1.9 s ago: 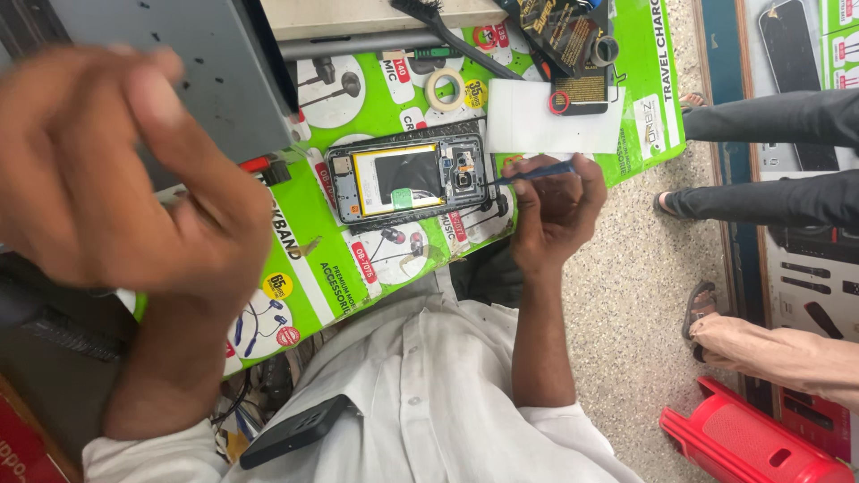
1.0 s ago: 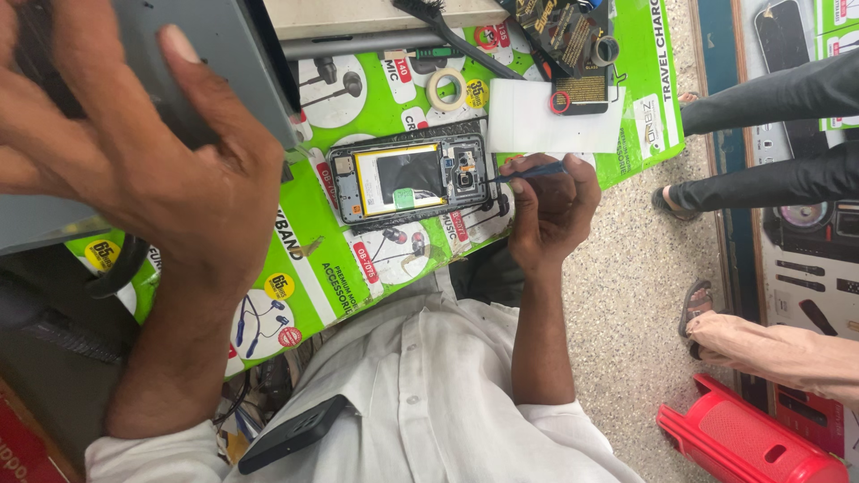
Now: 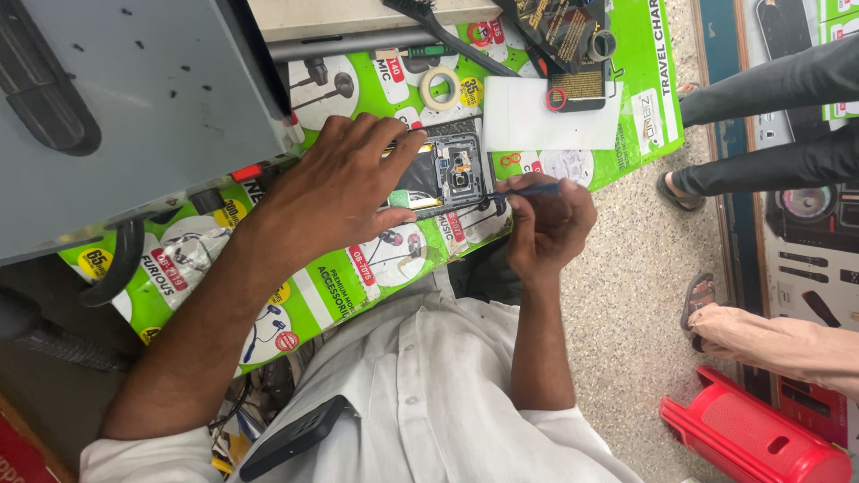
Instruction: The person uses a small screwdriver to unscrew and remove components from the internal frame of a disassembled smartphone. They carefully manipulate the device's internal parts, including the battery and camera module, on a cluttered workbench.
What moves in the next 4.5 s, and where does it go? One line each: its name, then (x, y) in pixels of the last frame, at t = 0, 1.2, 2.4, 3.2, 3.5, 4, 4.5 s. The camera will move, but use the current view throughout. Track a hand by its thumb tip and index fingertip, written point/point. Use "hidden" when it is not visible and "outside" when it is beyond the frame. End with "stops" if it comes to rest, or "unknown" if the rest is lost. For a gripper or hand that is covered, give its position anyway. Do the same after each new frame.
small blue screwdriver: (526, 190) (522, 193) (542, 175) (562, 177) (563, 174) (577, 181) (569, 178)
opened smartphone with exposed battery: (423, 176) (421, 174) (424, 163) (440, 163) stops
black textured pad: (436, 213) (436, 213) (426, 210) (438, 209) (437, 209) (405, 221) (405, 221)
left hand: (404, 227)/(416, 135) (391, 237)/(409, 137) (380, 236)/(406, 87) (380, 224)/(401, 65) (381, 224)/(401, 84) (384, 223)/(401, 98) (382, 223)/(401, 101)
right hand: (518, 197)/(567, 181) (521, 202)/(553, 188) (527, 182)/(581, 172) (552, 185)/(606, 172) (556, 183)/(606, 175) (560, 181)/(624, 183) (557, 182)/(616, 176)

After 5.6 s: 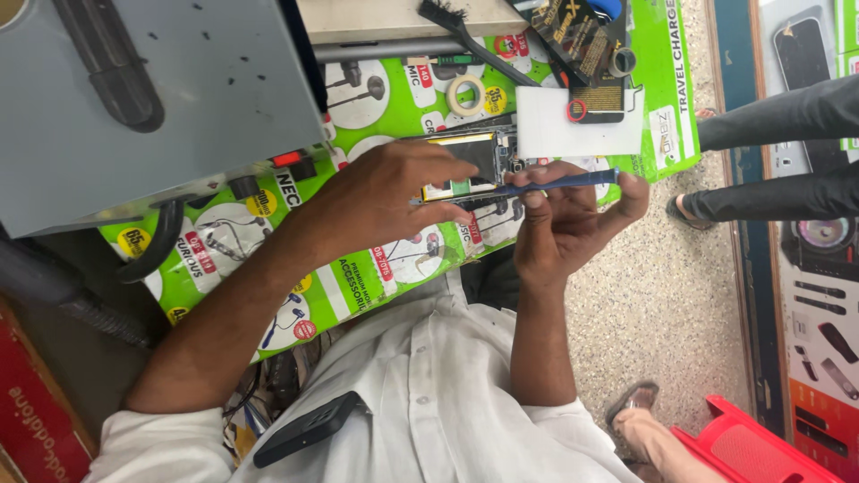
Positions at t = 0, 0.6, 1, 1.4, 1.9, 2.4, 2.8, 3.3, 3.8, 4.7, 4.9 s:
small blue screwdriver: (550, 184) (465, 122) (440, 110) (441, 116) (421, 143) (427, 123) (458, 115) (434, 132) (439, 122) (477, 120) (474, 118)
opened smartphone with exposed battery: (470, 161) (434, 175) (434, 175) (434, 175) (434, 175) (434, 175) (455, 178) (435, 175) (439, 165) (451, 166) (449, 166)
left hand: (462, 223)/(467, 178) (252, 97)/(263, 54) (195, 57)/(195, 6) (201, 70)/(203, 4) (213, 94)/(185, 54) (405, 174)/(412, 151) (443, 231)/(464, 115) (404, 217)/(395, 143) (409, 217)/(405, 132) stops
right hand: (531, 189)/(617, 179) (450, 138)/(503, 109) (431, 129)/(465, 88) (432, 136)/(461, 101) (420, 163)/(434, 133) (421, 146)/(445, 123) (434, 138)/(480, 107) (428, 146)/(444, 120) (436, 135)/(440, 123) (470, 129)/(525, 105) (467, 128)/(518, 102)

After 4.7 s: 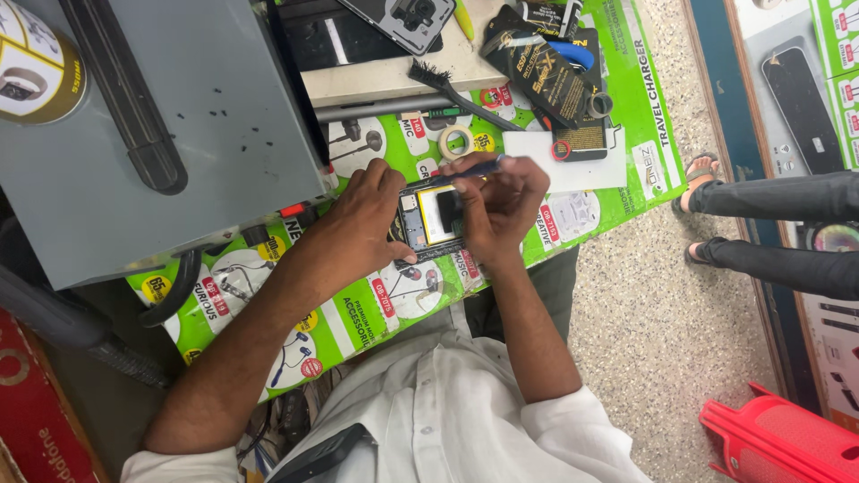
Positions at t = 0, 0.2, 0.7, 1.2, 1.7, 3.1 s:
small blue screwdriver: (463, 173) (460, 172) (454, 173) (462, 172) (470, 166) (437, 190)
right hand: (459, 180)/(503, 158) (456, 180)/(497, 156) (448, 184)/(483, 161) (457, 181)/(500, 157) (458, 176)/(500, 142) (425, 203)/(447, 179)

